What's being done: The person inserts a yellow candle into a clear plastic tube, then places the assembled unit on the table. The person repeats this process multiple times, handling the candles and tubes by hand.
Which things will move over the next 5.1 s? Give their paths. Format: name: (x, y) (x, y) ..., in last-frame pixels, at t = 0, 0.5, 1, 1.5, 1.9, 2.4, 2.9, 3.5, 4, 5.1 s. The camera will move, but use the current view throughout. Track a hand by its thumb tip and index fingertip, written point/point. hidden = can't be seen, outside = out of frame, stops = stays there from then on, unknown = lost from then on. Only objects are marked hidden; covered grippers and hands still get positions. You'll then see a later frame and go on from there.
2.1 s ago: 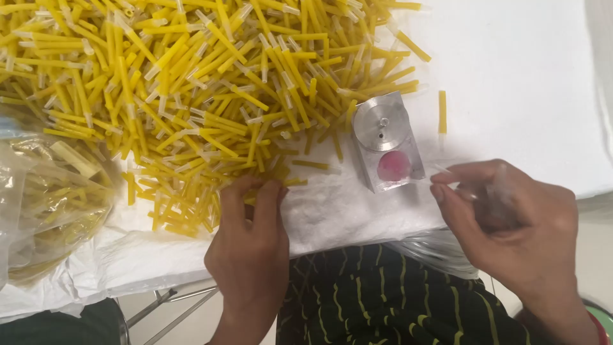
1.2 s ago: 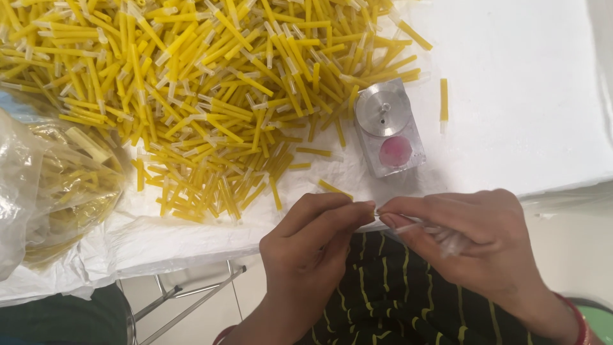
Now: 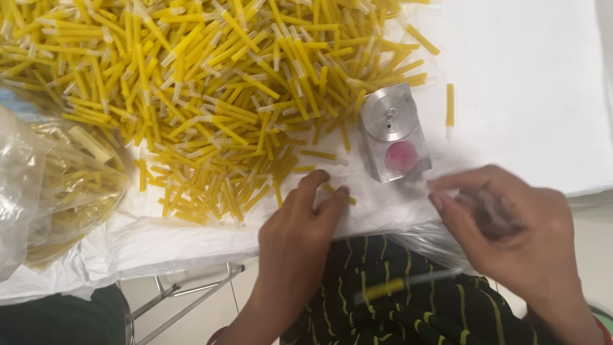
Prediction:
small bunch of clear plastic tubes: (487, 208) (482, 220) (434, 224) (438, 237) (402, 269) (410, 292) (475, 192) (490, 241) (446, 227) (485, 201)
yellow candle with clear tip: (383, 289) (370, 301) (358, 291) (352, 315) (351, 226) hidden hidden hidden hidden hidden
yellow candle with clear tip: (339, 194) (380, 203) (387, 215) hidden hidden hidden hidden hidden hidden hidden
yellow candle with clear tip: (279, 194) (279, 194) (279, 194) (279, 194) (279, 194) (279, 194) (292, 189) (378, 210) (381, 206) hidden
left hand: (326, 214)/(339, 192) (378, 211)/(378, 192) (367, 220)/(380, 205) (349, 257)/(358, 242) (365, 252)/(358, 244) (356, 269)/(367, 258) (286, 204)/(284, 193) (369, 216)/(370, 201) (365, 215)/(371, 202) (310, 186)/(332, 155)
right hand: (441, 199)/(439, 184) (423, 205)/(425, 189) (400, 218)/(396, 193) (417, 216)/(387, 202) (394, 259)/(384, 243) (390, 280)/(377, 261) (437, 174)/(445, 161) (404, 218)/(402, 192) (392, 209)/(391, 196) (453, 193)/(452, 174)

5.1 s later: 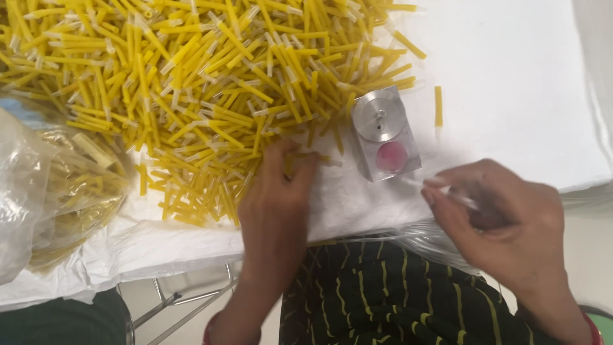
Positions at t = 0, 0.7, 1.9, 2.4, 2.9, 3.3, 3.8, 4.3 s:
small bunch of clear plastic tubes: (465, 200) (463, 194) (430, 225) (485, 184) (488, 171) (453, 211) (428, 213) (397, 236)
yellow candle with clear tip: (312, 158) (351, 183) (357, 229) hidden hidden hidden hidden hidden
yellow candle with clear tip: hidden hidden hidden (278, 168) (300, 177) (368, 200) (369, 204) hidden
left hand: (301, 190)/(321, 160) (344, 211)/(361, 175) (345, 239)/(353, 222) (295, 176)/(291, 166) (297, 187)/(295, 176) (362, 206)/(362, 190) (350, 210)/(361, 195) (367, 263)/(373, 229)
right hand: (435, 194)/(434, 176) (424, 186)/(416, 169) (413, 227)/(390, 215) (453, 181)/(454, 169) (444, 167)/(443, 154) (395, 203)/(396, 185) (387, 208)/(376, 200) (407, 244)/(391, 217)

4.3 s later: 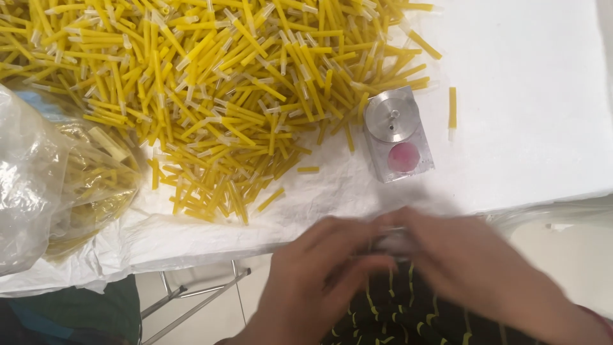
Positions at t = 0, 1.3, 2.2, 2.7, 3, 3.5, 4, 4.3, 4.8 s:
small bunch of clear plastic tubes: (402, 241) (465, 228) (409, 228) (456, 255) (503, 179) (476, 192) (449, 218) (440, 213) (449, 231)
yellow candle with clear tip: hidden (371, 143) (341, 171) stops
yellow candle with clear tip: hidden (375, 209) (377, 223) hidden hidden hidden hidden hidden hidden
yellow candle with clear tip: hidden hidden hidden hidden (291, 137) (356, 188) (376, 199) (378, 198) (369, 233)
left hand: (371, 270)/(378, 236) (371, 216)/(367, 201) (371, 231)/(374, 219) (355, 237)/(361, 221) (279, 155)/(284, 148) (335, 208)/(364, 172) (374, 206)/(370, 190) (364, 202)/(372, 190) (352, 240)/(354, 222)
right hand: (412, 250)/(396, 222) (413, 215)/(417, 199) (397, 226)/(382, 218) (413, 247)/(411, 230) (472, 190)/(465, 172) (452, 188)/(445, 179) (400, 205)/(402, 183) (395, 206)/(395, 189) (440, 228)/(416, 215)

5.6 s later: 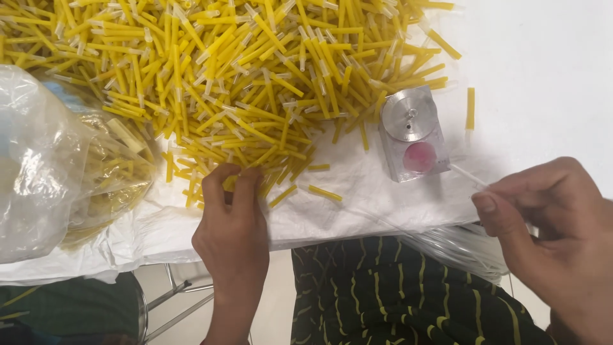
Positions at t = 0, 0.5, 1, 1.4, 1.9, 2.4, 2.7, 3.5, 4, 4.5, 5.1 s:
small bunch of clear plastic tubes: (498, 194) (482, 166) (465, 176) (469, 204) (447, 218) (450, 218) (434, 217) (509, 180) (483, 182) (456, 215) (447, 216)
yellow candle with clear tip: (232, 184) (226, 191) (341, 192) (385, 194) (394, 201) (398, 207) hidden hidden hidden hidden hidden
yellow candle with clear tip: hidden hidden hidden hidden hidden hidden hidden (347, 120) (377, 183) (398, 207) (400, 209)
left hand: (256, 189)/(255, 173) (249, 198)/(249, 179) (330, 205)/(339, 184) (377, 200)/(383, 184) (376, 211)/(388, 198) (379, 211)/(390, 199) (376, 220)/(388, 202) (354, 131)/(345, 122) (367, 204)/(385, 177) (395, 214)/(394, 201) (385, 218)/(397, 203)
right hand: (486, 199)/(502, 193) (473, 167)/(481, 163) (446, 169)/(463, 174) (429, 196)/(430, 169) (406, 206)/(405, 194) (412, 211)/(404, 202) (405, 220)/(391, 205) (492, 173)/(491, 168) (458, 179)/(454, 161) (431, 207)/(436, 191) (414, 213)/(408, 206)

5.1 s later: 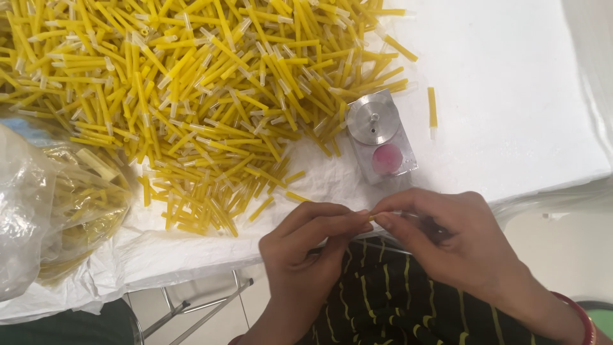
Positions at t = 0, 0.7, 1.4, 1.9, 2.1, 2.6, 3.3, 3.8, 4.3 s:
small bunch of clear plastic tubes: (417, 220) (386, 249) hidden hidden hidden hidden hidden hidden hidden
large bundle of clear plastic tubes: hidden hidden hidden outside outside outside outside (427, 57) (453, 156)
left hand: (354, 228)/(362, 214) (345, 261)/(354, 243) (335, 305)/(336, 260) unknown
right hand: (385, 220)/(379, 214) (378, 255)/(360, 238) (425, 245)/(462, 182) (499, 242)/(492, 230) (505, 261)/(484, 231) outside outside outside (519, 209)/(419, 206)

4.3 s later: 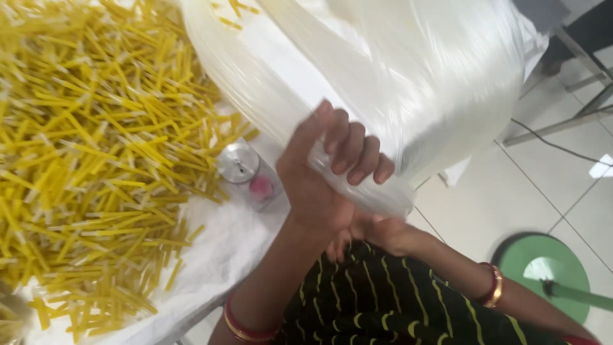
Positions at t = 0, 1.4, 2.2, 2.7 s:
large bundle of clear plastic tubes: (345, 177) (483, 231) (312, 198) (297, 220)
left hand: (319, 108)/(323, 151) (470, 255)/(430, 235) (371, 230)/(323, 160) (324, 256)/(296, 203)
right hand: (382, 205)/(328, 233) (608, 206)/(604, 196) (381, 240)/(378, 208) (358, 278)/(351, 276)

